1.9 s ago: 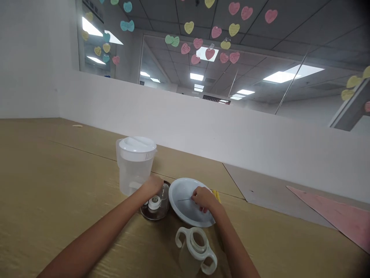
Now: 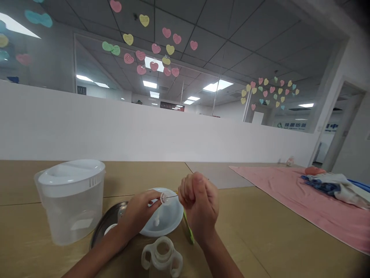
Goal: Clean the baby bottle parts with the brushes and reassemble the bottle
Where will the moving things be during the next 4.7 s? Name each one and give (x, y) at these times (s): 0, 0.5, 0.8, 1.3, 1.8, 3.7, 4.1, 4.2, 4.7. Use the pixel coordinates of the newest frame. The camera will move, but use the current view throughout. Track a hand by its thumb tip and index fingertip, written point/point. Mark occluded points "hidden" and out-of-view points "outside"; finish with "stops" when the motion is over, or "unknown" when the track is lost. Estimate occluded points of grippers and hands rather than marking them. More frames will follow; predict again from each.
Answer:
thin wire straw brush: (175, 196) (171, 185) (169, 180) (167, 174) (161, 185) (176, 183) (165, 194) (163, 201) hidden
bottle straw with round clear disc: (164, 198) (162, 199) (161, 196) (159, 186) (159, 191) (147, 186) (137, 194) (138, 195) (150, 205)
left hand: (163, 199)/(165, 203) (164, 198)/(168, 203) (163, 194)/(167, 200) (159, 191)/(160, 195) (161, 195)/(166, 193) (153, 192)/(154, 192) (149, 197)/(148, 200) (151, 199)/(150, 200) (155, 217)/(154, 209)
right hand: (199, 173)/(192, 199) (170, 191)/(165, 212) (167, 182)/(166, 199) (163, 176)/(157, 169) (163, 181)/(158, 180) (182, 170)/(175, 169) (176, 183)/(169, 182) (172, 183)/(167, 183) (151, 213)/(144, 206)

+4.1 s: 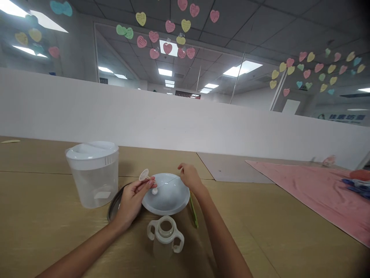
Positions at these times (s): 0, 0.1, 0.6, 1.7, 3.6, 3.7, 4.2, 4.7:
clear baby bottle with white handles: (165, 237) (165, 237) (165, 237) (162, 229) (148, 215) (146, 217) (146, 218) (157, 222)
thin wire straw brush: (173, 180) (171, 186) hidden hidden (164, 191) stops
bottle straw with round clear disc: (145, 176) (145, 177) (155, 187) (163, 190) hidden hidden hidden hidden
white collar with nipple: (123, 205) (123, 205) (123, 205) (123, 205) (164, 220) (164, 220) (164, 215) (177, 209)
left hand: (155, 180)/(156, 183) (157, 182)/(157, 183) (160, 199)/(160, 192) (160, 237)/(156, 212) (139, 224)/(148, 221) (137, 224)/(146, 222) (134, 216)/(143, 214) (159, 236)/(155, 198)
right hand: (184, 171)/(178, 169) (181, 170)/(176, 170) (155, 194)/(149, 187) (160, 201)/(157, 188) (154, 204)/(154, 207) (154, 202)/(155, 205) (153, 199)/(157, 200) (169, 204)/(180, 199)

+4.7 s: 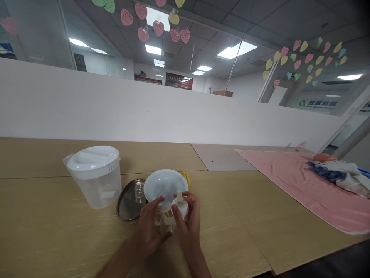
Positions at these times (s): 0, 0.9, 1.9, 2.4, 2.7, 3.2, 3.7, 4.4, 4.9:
white collar with nipple: (180, 205) (169, 212) stops
left hand: (167, 229)/(161, 199) (164, 222)/(160, 207) (165, 222)/(160, 209) unknown
right hand: (176, 207)/(183, 200) (165, 219)/(171, 204) (175, 224)/(170, 219) (168, 231)/(163, 228) (174, 222)/(175, 212) (171, 219)/(177, 204) (169, 220)/(174, 205) unknown

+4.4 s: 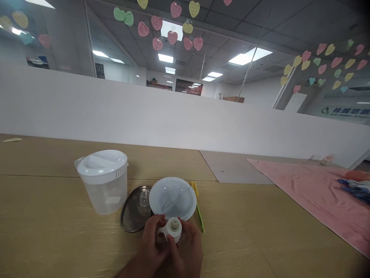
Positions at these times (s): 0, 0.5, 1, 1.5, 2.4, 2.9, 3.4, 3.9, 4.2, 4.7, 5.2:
clear bottle cap: (145, 198) (145, 198) (145, 198) (144, 197) (158, 222) (170, 224) (172, 224) stops
left hand: (171, 238)/(163, 219) (171, 240)/(164, 220) (168, 241)/(164, 223) (144, 209)/(146, 196) (149, 230)/(150, 222) (159, 239)/(162, 227) (161, 244)/(161, 222) (163, 242)/(164, 220) (165, 245)/(165, 222) (162, 244)/(164, 223) (169, 244)/(166, 218)

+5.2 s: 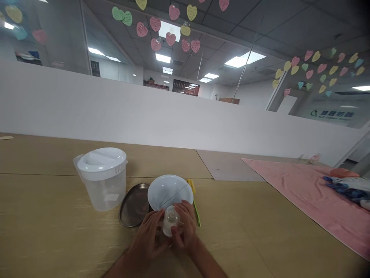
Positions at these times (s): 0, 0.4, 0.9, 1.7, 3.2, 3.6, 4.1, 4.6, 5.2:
white collar with nipple: (171, 222) (171, 220) (172, 219) (172, 221) (172, 221) (172, 220) (173, 221) (169, 221) (182, 218)
clear bottle cap: (171, 218) (172, 216) (173, 215) hidden (176, 191) stops

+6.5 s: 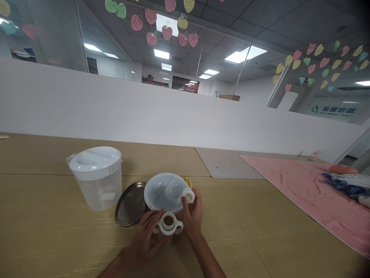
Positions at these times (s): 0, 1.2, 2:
bottle straw with round clear disc: (186, 199) (171, 207) (171, 207)
white collar with nipple: (188, 196) (179, 202) (180, 200)
right hand: (185, 198)/(191, 190) (178, 203)/(180, 196) (178, 204)/(181, 196)

